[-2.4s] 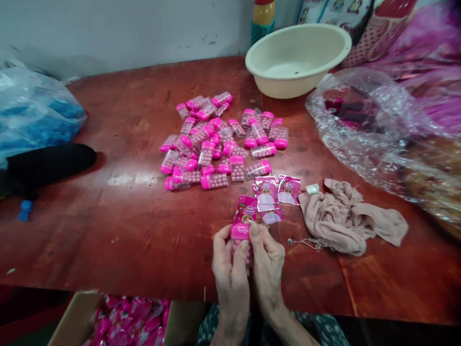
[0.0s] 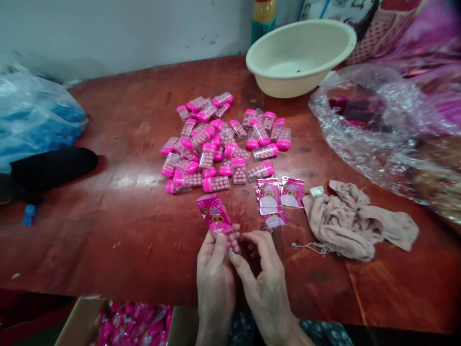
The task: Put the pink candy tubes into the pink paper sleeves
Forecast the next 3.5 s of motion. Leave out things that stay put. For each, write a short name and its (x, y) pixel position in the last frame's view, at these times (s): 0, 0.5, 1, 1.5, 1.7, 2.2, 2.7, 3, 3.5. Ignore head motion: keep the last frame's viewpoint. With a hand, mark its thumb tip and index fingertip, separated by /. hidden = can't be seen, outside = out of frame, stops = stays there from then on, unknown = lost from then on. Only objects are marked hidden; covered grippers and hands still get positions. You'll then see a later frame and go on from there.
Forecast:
pink candy tube: (228, 239) (232, 259) (231, 271) (233, 261) (225, 264) (229, 257) (232, 252) (224, 258) (228, 252)
pink printed sleeve: (215, 213) (214, 230) (214, 234) (216, 231) (203, 236) (216, 228) (222, 227) (210, 235) (212, 238)
left hand: (225, 230)/(230, 228) (232, 247)/(239, 239) (223, 253)/(238, 242) (229, 255)/(243, 242) (213, 244)/(231, 235) (222, 245)/(243, 235) (232, 245)/(241, 234) (222, 237)/(232, 234) (225, 243)/(241, 238)
right hand: (234, 252)/(238, 241) (239, 272)/(230, 274) (242, 270)/(228, 282) (238, 266)/(227, 268) (228, 268)/(219, 271) (238, 255)/(227, 263) (239, 249)/(231, 255) (229, 259)/(219, 266) (225, 257)/(223, 265)

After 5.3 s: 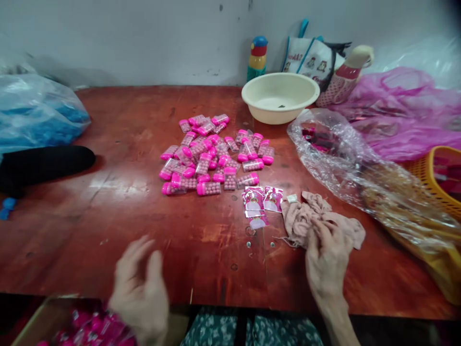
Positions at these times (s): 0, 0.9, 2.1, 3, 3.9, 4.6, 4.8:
pink printed sleeve: (254, 202) (251, 201) (227, 232) (220, 227) (224, 232) (225, 231) (221, 229)
pink printed sleeve: (273, 199) (273, 199) (273, 199) (267, 194) (256, 218) stops
left hand: (158, 255)/(147, 243) (223, 233)/(227, 228) (229, 223)/(226, 226) (216, 220)/(211, 219) (220, 219)/(217, 223) (221, 223)/(213, 218) (226, 229)/(225, 230)
right hand: (312, 227)/(309, 218) (255, 198)/(251, 202) (232, 232)/(229, 247) (249, 208)/(259, 193) (257, 221)/(260, 209) (236, 226)/(235, 244) (232, 225)/(234, 246)

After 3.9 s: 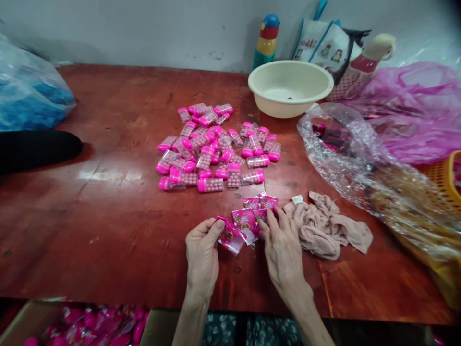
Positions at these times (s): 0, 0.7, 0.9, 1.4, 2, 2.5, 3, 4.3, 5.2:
pink candy tube: (210, 185) (210, 185) (210, 185) (210, 185) (218, 218) (218, 226) (221, 237) (232, 233) (217, 231)
pink printed sleeve: (230, 235) (231, 233) (226, 232) (188, 225) (176, 223) (192, 222) (198, 231) (209, 215) (215, 205)
left hand: (225, 221)/(222, 225) (226, 224)/(217, 219) (232, 232)/(231, 234) (182, 215)/(179, 217) (170, 217)/(169, 218) (191, 215)/(191, 216) (195, 215)/(197, 211) (221, 223)/(233, 223) (215, 225)/(225, 232)
right hand: (264, 223)/(266, 209) (243, 229)/(241, 248) (239, 228)/(240, 250) (221, 191)/(222, 187) (229, 224)/(219, 204) (223, 237)/(217, 217) (222, 239)/(221, 228) (234, 239)/(236, 225) (241, 234)/(233, 229)

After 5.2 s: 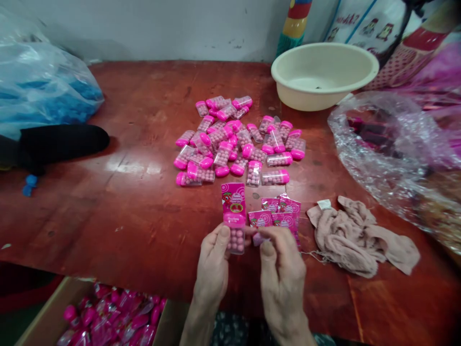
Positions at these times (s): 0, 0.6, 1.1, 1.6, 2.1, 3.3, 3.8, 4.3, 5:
pink candy tube: (236, 234) (254, 241) (261, 244) (257, 241) (264, 240) (267, 235) (256, 244) (248, 240) (250, 241)
pink printed sleeve: (233, 205) (271, 216) (281, 220) (271, 213) (286, 225) (265, 213) (243, 224) (228, 218) (234, 218)
left hand: (232, 226)/(242, 234) (260, 246)/(262, 252) (268, 250)/(273, 257) (261, 240)/(262, 253) (267, 245)/(272, 246) (254, 235)/(254, 223) (253, 229)/(255, 224) (238, 221)/(243, 221) (253, 231)/(260, 229)
right hand: (262, 239)/(251, 233) (255, 232)/(257, 237) (256, 232)/(258, 247) (261, 230)/(252, 235) (258, 233)/(253, 231) (261, 226)/(258, 232) (240, 253)/(246, 244) (249, 257)/(247, 241) (248, 254)/(248, 237)

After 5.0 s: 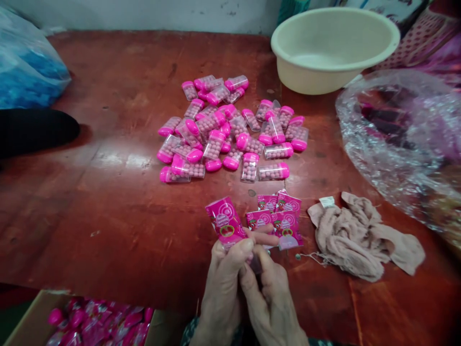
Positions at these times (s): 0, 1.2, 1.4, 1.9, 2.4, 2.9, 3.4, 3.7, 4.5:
pink candy tube: (245, 253) (230, 265) (226, 271) (217, 283) hidden hidden hidden hidden hidden
pink printed sleeve: (226, 222) (211, 242) (208, 249) (203, 265) hidden hidden hidden hidden hidden
pink printed sleeve: (259, 222) (259, 222) (259, 222) (259, 222) (259, 222) (257, 221) (252, 224) (250, 231) (245, 235)
left hand: (248, 240)/(257, 238) (221, 245)/(246, 242) unknown
right hand: (243, 265)/(243, 241) (227, 279)/(225, 283) unknown

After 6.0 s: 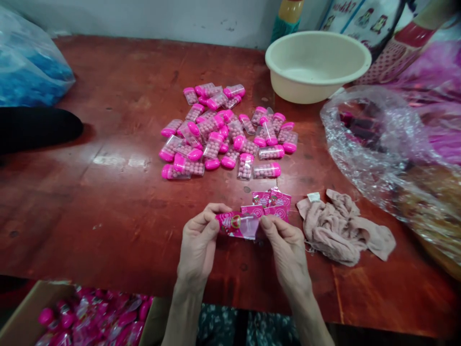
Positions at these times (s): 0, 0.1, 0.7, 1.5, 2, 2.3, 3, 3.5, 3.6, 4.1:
pink candy tube: (267, 170) (267, 170) (267, 170) (265, 170) (252, 177) (244, 204) (244, 245) (237, 234) (235, 230) (231, 229)
pink printed sleeve: (238, 225) (238, 220) (233, 228) (201, 212) (191, 213) (192, 215) (215, 227) (215, 211) (215, 208) (210, 203)
left hand: (220, 218)/(221, 231) (218, 216)/(219, 229) (230, 237)/(233, 224) (188, 214)/(184, 213) (178, 215)/(172, 215) (178, 218)/(173, 219) (209, 221)/(208, 222) (223, 217)/(221, 204) (226, 215)/(230, 208) (214, 210)/(229, 212)
right hand: (264, 218)/(255, 228) (272, 219)/(265, 220) (241, 234)/(243, 238) (265, 168)/(273, 164) (247, 175)/(250, 167) (239, 199)/(233, 199) (236, 247)/(227, 227) (230, 236)/(229, 226) (229, 237)/(230, 225) (232, 244)/(230, 228)

